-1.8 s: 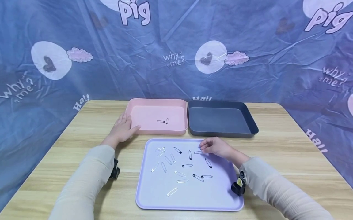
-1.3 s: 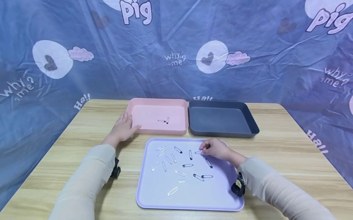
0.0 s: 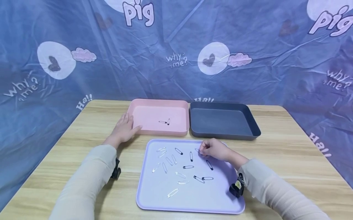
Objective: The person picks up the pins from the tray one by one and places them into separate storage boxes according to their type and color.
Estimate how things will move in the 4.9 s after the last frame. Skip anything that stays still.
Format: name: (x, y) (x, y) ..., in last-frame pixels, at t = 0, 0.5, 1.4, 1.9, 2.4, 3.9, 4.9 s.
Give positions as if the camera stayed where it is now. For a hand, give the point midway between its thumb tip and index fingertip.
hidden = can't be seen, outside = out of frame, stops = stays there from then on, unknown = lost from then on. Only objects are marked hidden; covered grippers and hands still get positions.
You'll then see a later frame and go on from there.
black safety pin: (199, 151) (193, 143) (185, 131) (181, 127) (174, 120) (168, 118) (165, 121)
right hand: (205, 154) (199, 146) (190, 134) (186, 129) (179, 123) (175, 119) (174, 119)

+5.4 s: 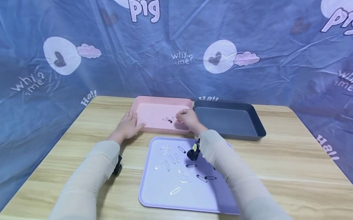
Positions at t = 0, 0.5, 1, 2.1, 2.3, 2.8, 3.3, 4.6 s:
right hand: (179, 116) (180, 119) (183, 124) (191, 134) (194, 135) (200, 141) (205, 148) (218, 164)

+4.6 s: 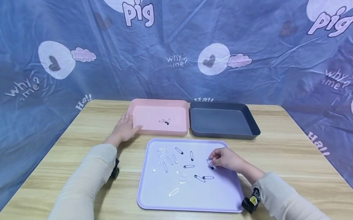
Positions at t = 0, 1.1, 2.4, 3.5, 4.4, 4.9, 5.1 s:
black safety pin: (210, 164) (207, 163) (200, 151) (187, 137) (178, 126) (173, 121) (172, 119)
right hand: (214, 164) (215, 164) (206, 154) (193, 138) (185, 128) (180, 122) (178, 120)

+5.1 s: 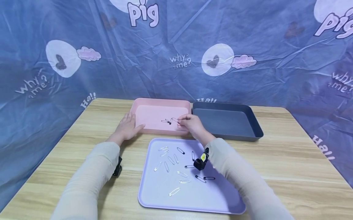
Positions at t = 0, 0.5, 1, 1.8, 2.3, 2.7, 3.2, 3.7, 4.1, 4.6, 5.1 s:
right hand: (181, 121) (179, 119) (179, 117) (178, 116) (178, 118) (181, 118) (185, 122) (188, 126) (192, 131) (195, 140) (198, 149)

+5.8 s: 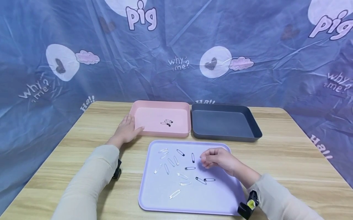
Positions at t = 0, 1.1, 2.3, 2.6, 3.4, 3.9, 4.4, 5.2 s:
black safety pin: (209, 180) (209, 180) (209, 180) (208, 176) (205, 165) (201, 154) (193, 141) (183, 128)
right hand: (206, 161) (213, 178) (214, 181) (213, 179) (210, 164) (207, 152) (199, 140) (188, 126)

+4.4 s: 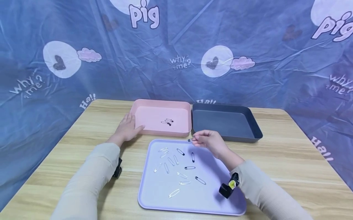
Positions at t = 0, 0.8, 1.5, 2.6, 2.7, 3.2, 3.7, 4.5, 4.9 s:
black safety pin: (192, 139) (182, 126) (172, 118) (167, 119) stops
right hand: (198, 138) (188, 124) (177, 117) (171, 117) (171, 116) (175, 114) (179, 114) (185, 122) (187, 130)

